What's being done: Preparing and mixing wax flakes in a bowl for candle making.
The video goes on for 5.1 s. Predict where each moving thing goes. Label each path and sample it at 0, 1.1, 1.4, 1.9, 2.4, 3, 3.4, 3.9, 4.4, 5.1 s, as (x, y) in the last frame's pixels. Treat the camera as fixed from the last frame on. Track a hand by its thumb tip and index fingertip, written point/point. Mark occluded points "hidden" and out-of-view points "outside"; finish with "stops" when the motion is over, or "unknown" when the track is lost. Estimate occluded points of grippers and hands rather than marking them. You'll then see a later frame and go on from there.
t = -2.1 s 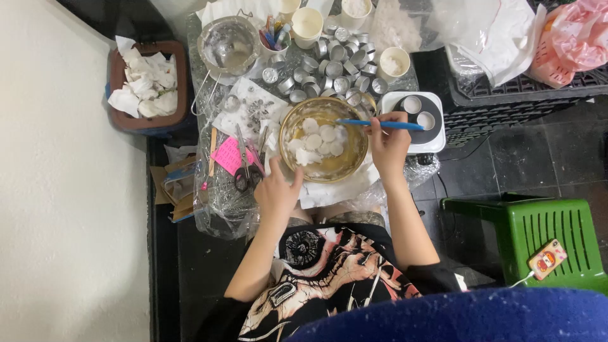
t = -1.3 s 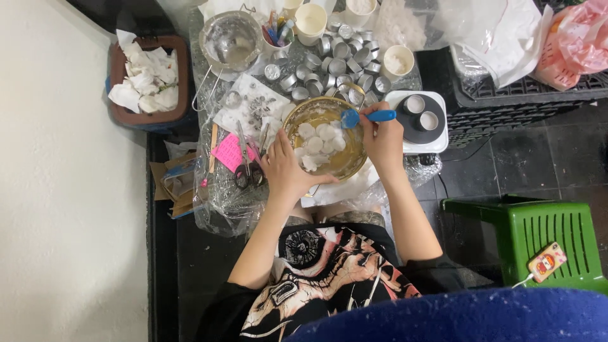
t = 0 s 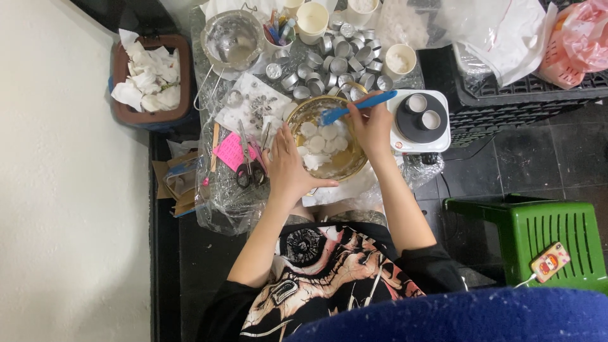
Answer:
blue silicone spatula: (357, 106) (346, 104) (352, 101) (340, 93) (352, 106) (365, 152) (347, 183) (316, 174) (307, 183) (297, 175)
left hand: (338, 187)/(281, 122) (337, 185)/(284, 122) (336, 185)/(280, 125) (336, 181)/(282, 117) (332, 185)/(277, 122) (291, 179)/(261, 151) (269, 155)/(269, 145) (277, 156)/(272, 146) stops
right hand: (351, 105)/(363, 100) (342, 104)/(347, 98) (348, 99)/(357, 95) (337, 92)/(343, 86) (345, 107)/(354, 101) (363, 149)/(365, 150) (341, 184)/(340, 181) (313, 173)/(309, 172) (302, 185)/(301, 184) (290, 177)/(290, 174)

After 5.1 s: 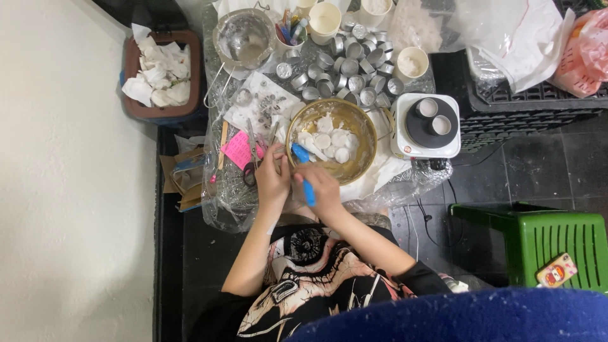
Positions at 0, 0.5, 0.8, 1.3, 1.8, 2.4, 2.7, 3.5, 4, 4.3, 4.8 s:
blue silicone spatula: (304, 173) (311, 165) (315, 158) (348, 180) (329, 182) (347, 171) (377, 166) (381, 146) (346, 119) (340, 119) (337, 118)
right hand: (297, 175)/(298, 172) (303, 169)/(304, 161) (311, 162)/(310, 157) (346, 180)/(341, 180) (323, 188)/(324, 180) (342, 170)/(344, 165) (373, 168)/(380, 165) (379, 147)/(384, 141) (343, 119)/(347, 115) (336, 118)/(339, 115) (333, 118)/(335, 115)

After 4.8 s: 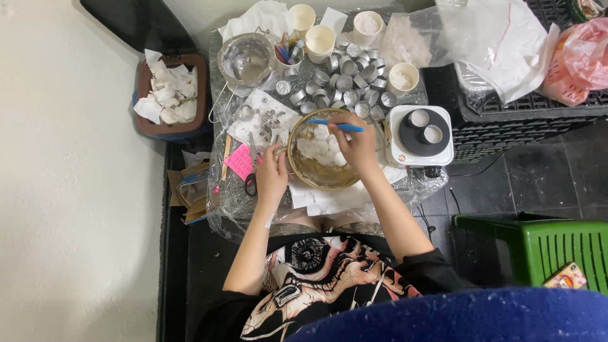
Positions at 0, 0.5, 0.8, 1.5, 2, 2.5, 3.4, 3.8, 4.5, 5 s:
blue silicone spatula: (334, 124) (331, 127) (333, 142) (365, 174) (369, 144) (377, 159) (389, 154) (369, 162) (356, 176) (330, 180)
left hand: (283, 155)/(279, 147) (283, 155)/(278, 146) (281, 155)/(277, 145) (287, 176)/(280, 161) (289, 173)/(283, 160) (283, 166)/(285, 156) (286, 165)/(286, 155) (285, 165)/(286, 156) (286, 172)/(285, 159) (294, 182)/(288, 164)
right hand: (331, 125)/(332, 122) (329, 130)/(329, 126) (331, 144)/(332, 142) (365, 177)/(365, 177) (369, 154)/(370, 147) (376, 161)/(377, 159) (394, 152)/(399, 146) (377, 154)/(379, 149) (357, 176)/(364, 171) (328, 182)/(328, 179)

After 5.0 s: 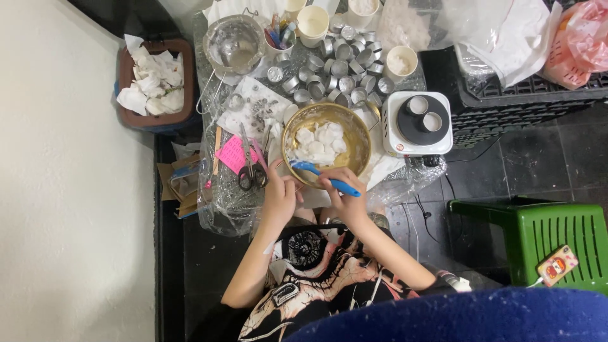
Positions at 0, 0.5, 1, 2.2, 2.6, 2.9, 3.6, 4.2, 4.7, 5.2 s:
blue silicone spatula: (325, 178) (341, 167) (336, 188) (321, 172) (376, 179) (348, 134) (341, 128) (324, 127) (317, 131) (315, 130)
right hand: (323, 180)/(324, 177) (344, 166)/(341, 165) (331, 192)/(333, 185) (320, 176)/(319, 169) (385, 178)/(386, 176) (349, 135)/(347, 130) (340, 126)/(337, 124) (322, 129)/(321, 126) (314, 131)/(313, 132) (313, 132)/(313, 131)

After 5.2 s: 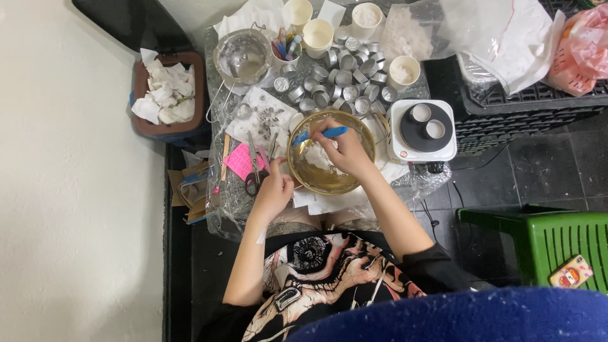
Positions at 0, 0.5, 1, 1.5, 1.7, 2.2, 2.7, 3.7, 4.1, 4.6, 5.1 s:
blue silicone spatula: (319, 135) (327, 132) (331, 133) (327, 148) (366, 133) (373, 138) (355, 137) (370, 182) (350, 186) (364, 184) (354, 180)
left hand: (288, 182)/(283, 160) (288, 182)/(281, 160) (288, 182)/(280, 159) (289, 184)/(280, 162) (292, 185)/(283, 164) (295, 186)/(283, 167) (295, 181)/(285, 162) (306, 187)/(287, 176) (306, 188)/(288, 177) (303, 185)/(287, 173) (269, 175)/(272, 167)
right hand: (317, 137)/(317, 136) (326, 133)/(324, 133) (332, 134)/(330, 136) (325, 148)/(323, 148) (365, 133)/(362, 130) (369, 135)/(368, 135) (355, 135)/(355, 136) (370, 180)/(368, 183) (351, 187)/(349, 188) (371, 183)/(365, 189) (365, 187)/(369, 180)

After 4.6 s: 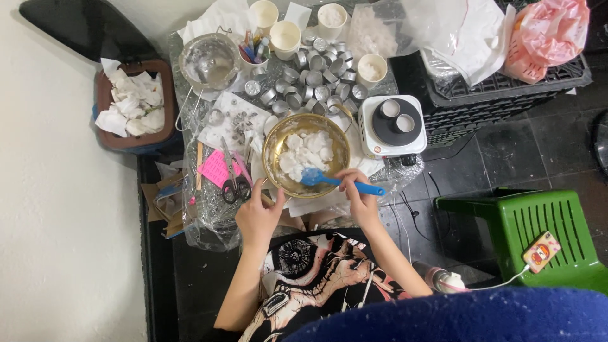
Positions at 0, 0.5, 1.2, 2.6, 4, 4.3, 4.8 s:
metal tweezers: (248, 152) (248, 152) (243, 156) (421, 134) (350, 160) (353, 158) (354, 155)
aluminium tealight cup: (405, 123) (405, 123) (405, 123) (406, 121) (332, 155) (336, 149) (337, 144)
left hand: (281, 190)/(264, 179) (245, 183)/(248, 174) (246, 161)/(239, 158) (279, 187)/(264, 169) (272, 189)/(262, 168) stops
right hand: (348, 181)/(343, 188) (343, 185)/(347, 178) (321, 202)/(315, 195) (417, 136)/(421, 134) (356, 163)/(352, 164) (358, 160)/(353, 165) (359, 156)/(353, 163)

